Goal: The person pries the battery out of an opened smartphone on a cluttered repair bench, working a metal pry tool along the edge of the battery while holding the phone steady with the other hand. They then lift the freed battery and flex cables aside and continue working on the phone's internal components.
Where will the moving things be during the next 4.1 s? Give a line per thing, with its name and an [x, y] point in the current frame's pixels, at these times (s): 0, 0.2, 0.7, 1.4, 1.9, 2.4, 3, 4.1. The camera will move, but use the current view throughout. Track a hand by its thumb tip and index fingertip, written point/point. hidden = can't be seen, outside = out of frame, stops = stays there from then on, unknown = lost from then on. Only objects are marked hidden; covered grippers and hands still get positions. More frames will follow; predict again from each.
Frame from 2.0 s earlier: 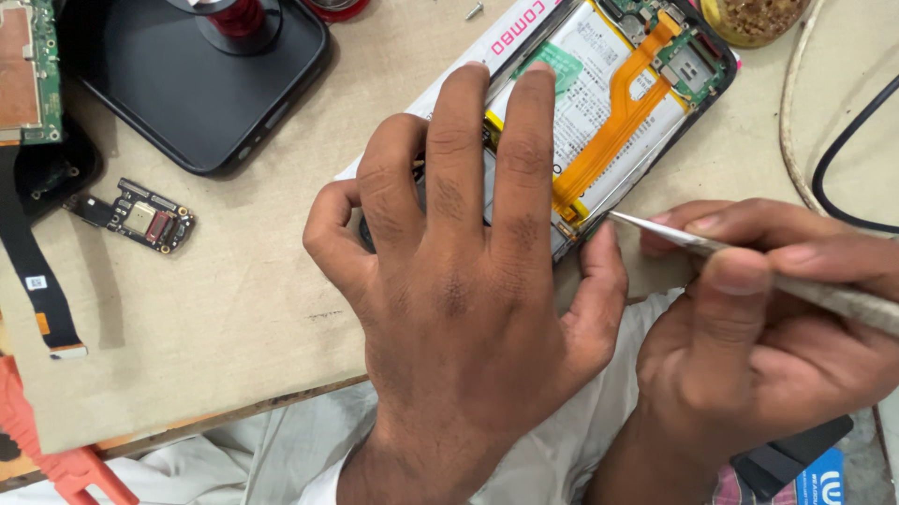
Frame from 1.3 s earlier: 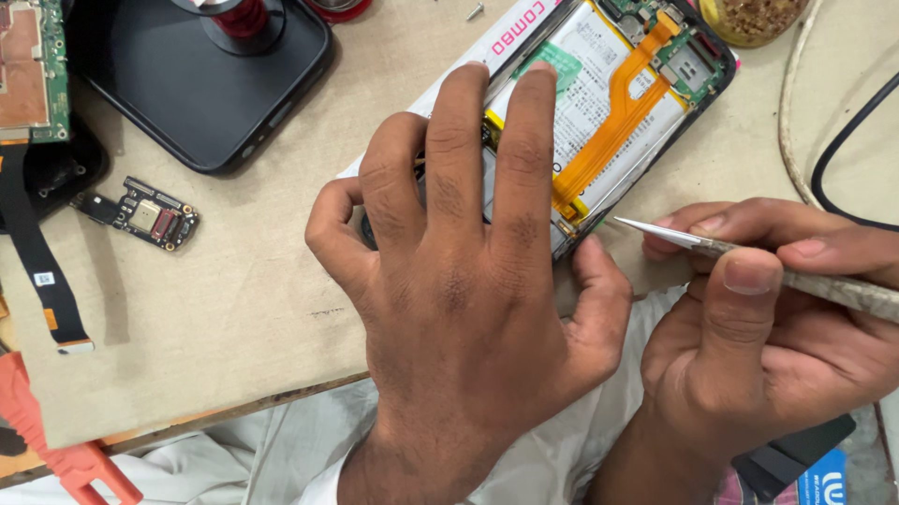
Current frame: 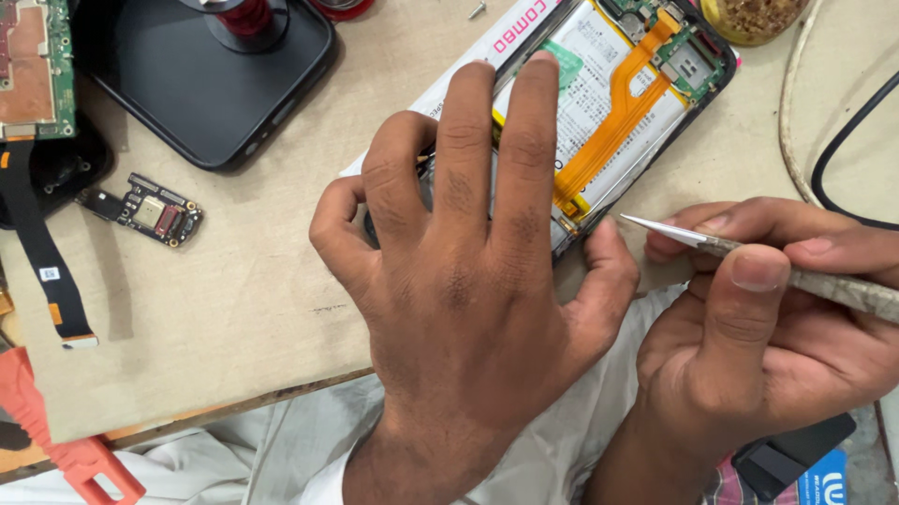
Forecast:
metal tweezers: hidden hidden hidden hidden hidden hidden [834, 253] [853, 251]
left hand: [603, 227]/[525, 65] [599, 227]/[530, 71] [601, 233]/[528, 63] [591, 237]/[527, 64] [590, 235]/[526, 64] [591, 240]/[523, 70] [592, 253]/[521, 79] [587, 248]/[534, 67]

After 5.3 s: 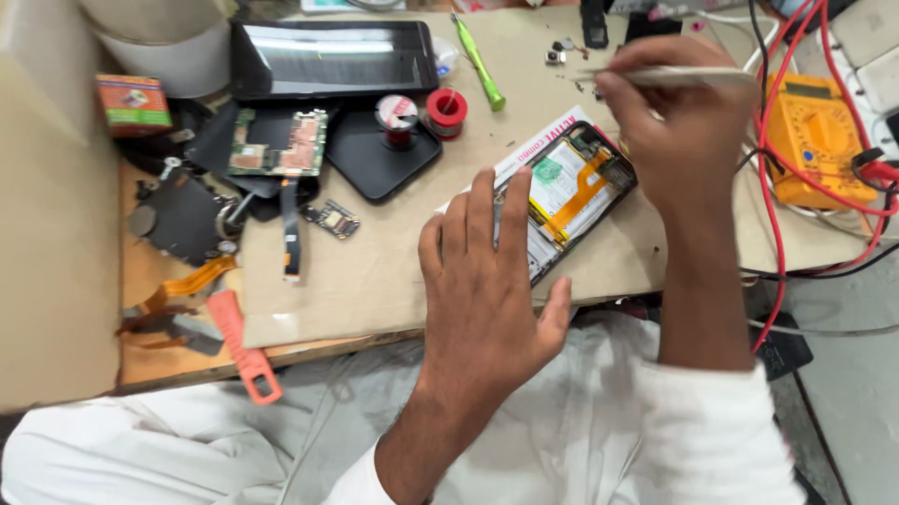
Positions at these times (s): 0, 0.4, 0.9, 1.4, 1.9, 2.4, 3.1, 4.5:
metal tweezers: [667, 74] [554, 95] [538, 85] stops
opened smartphone: [555, 203] [538, 223] [532, 223] [527, 232] [514, 231] [513, 220] [503, 208] [537, 221]
left hand: [563, 283]/[512, 174] [533, 300]/[469, 198] [525, 304]/[444, 191] [519, 306]/[443, 186] [493, 304]/[440, 178] [491, 296]/[437, 169] [489, 290]/[428, 167] [299, 200]/[276, 148]
right hand: [603, 81]/[619, 68] [564, 99]/[532, 77] [570, 76]/[555, 31] [621, 447]/[618, 410] [611, 344]/[601, 301] [619, 139]/[617, 104] [664, 60]/[670, 32] [633, 188]/[632, 184]

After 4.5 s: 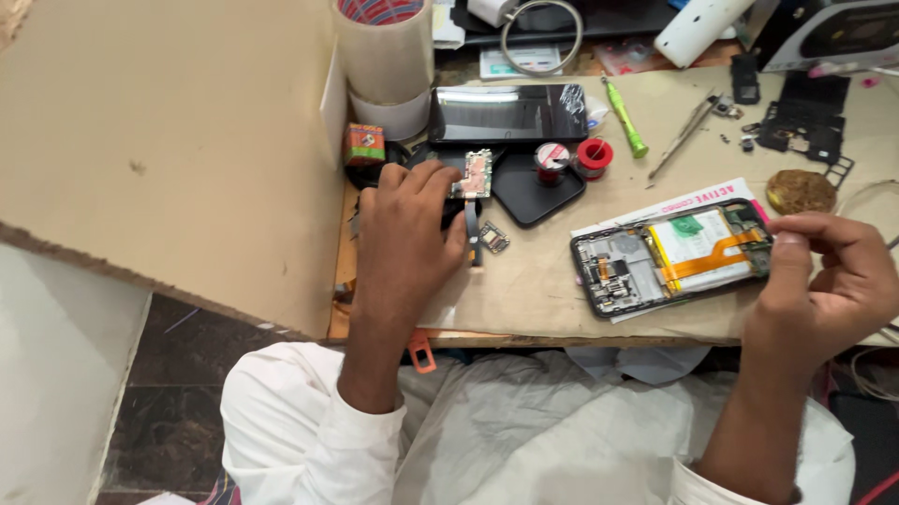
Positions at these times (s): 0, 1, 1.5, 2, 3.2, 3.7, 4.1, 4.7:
opened smartphone: [674, 257] [671, 259] [670, 258] [689, 258] [670, 263] [674, 259] [707, 250] [704, 250]
green motherboard with black flex cable: [461, 174] [464, 185] [468, 203] [551, 318] [592, 321] [576, 297] [625, 284] [634, 280]
left hand: [463, 219]/[454, 177] [466, 196]/[461, 154] [468, 196]/[437, 146] [561, 305]/[540, 236] [603, 371]/[581, 298] [611, 328]/[583, 262] [664, 318]/[635, 249] [672, 322]/[644, 254]
right hand: [787, 234]/[786, 230] [791, 231]/[794, 226] [776, 236]/[775, 230] [606, 325]/[602, 298] [689, 301]/[688, 246] [713, 300]/[702, 270] [733, 287]/[738, 252] [760, 287]/[755, 260]

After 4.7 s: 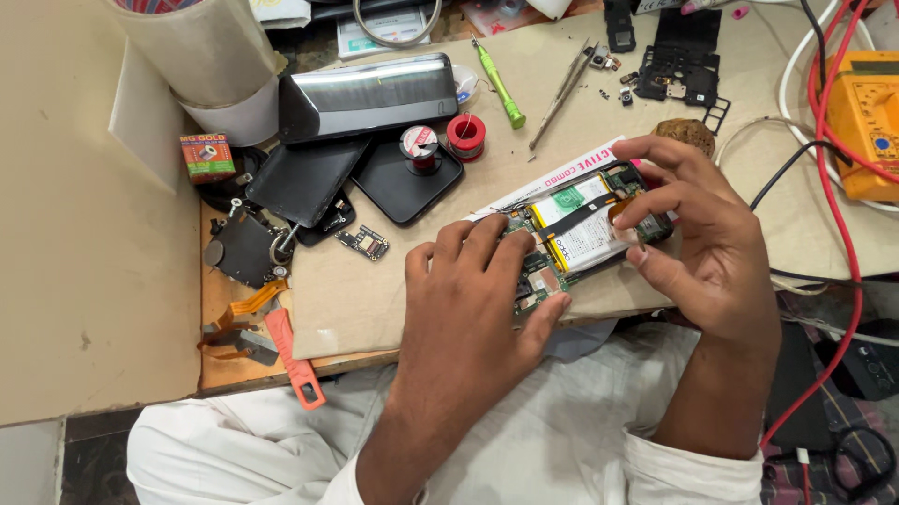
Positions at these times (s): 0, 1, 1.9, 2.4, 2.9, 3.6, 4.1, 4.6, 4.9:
opened smartphone: [569, 233] [581, 229] [576, 225] [552, 231] [529, 226] [520, 231] [515, 232] [531, 234] [544, 208]
green motherboard with black flex cable: [525, 264] [530, 258] [526, 251] [512, 250] [505, 248] [499, 249] [496, 247] [503, 252] [506, 217]
left hand: [559, 306]/[523, 239] [563, 293]/[526, 220] [566, 282]/[519, 195] [517, 309]/[467, 200] [510, 311]/[460, 196] [500, 305]/[453, 201] [492, 305]/[450, 195] [484, 282]/[454, 192] [498, 234]/[477, 166]
right hand: [634, 259]/[626, 232] [640, 250]/[634, 220] [638, 243]/[633, 207] [595, 262]/[585, 220] [546, 285]/[520, 217] [546, 293]/[522, 231] [544, 295]/[516, 215] [554, 291]/[523, 219] [558, 216]/[528, 193]

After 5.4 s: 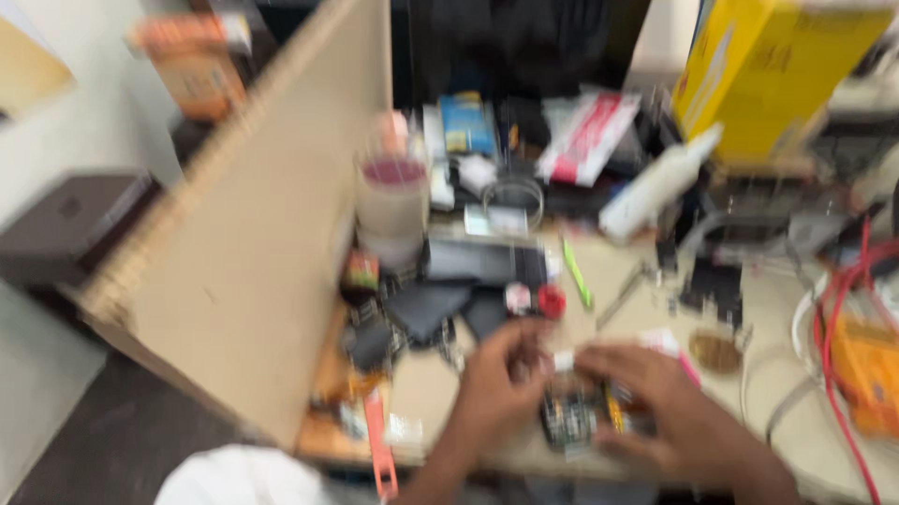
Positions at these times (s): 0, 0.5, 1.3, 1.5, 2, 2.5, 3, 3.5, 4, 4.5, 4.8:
opened smartphone: [611, 407] [613, 402] [608, 387] [608, 384] [606, 378] [618, 407] [592, 367] [601, 379] [625, 415] [622, 412] [621, 408]
green motherboard with black flex cable: [573, 410] [571, 404] [555, 354] [555, 359] [567, 378] [576, 408] [546, 364] [552, 372] [581, 413] stops
left hand: [547, 370]/[546, 333] [545, 356]/[545, 322] [551, 366]/[543, 363] [551, 376]/[544, 373] [549, 385]/[537, 373] [567, 414]/[541, 398] [545, 384]/[519, 357] [549, 403]/[515, 376] [573, 438]/[557, 417] [571, 423]/[550, 396] [562, 419]/[548, 398]
right hand: [604, 444]/[588, 367] [590, 443]/[569, 362] [579, 364]/[556, 346] [581, 371]/[565, 348] [600, 392]/[574, 343] [599, 442]/[585, 359] [582, 366]/[556, 345] [592, 399]/[570, 343] [615, 451]/[590, 372] [611, 452]/[588, 389] [611, 446]/[586, 385]

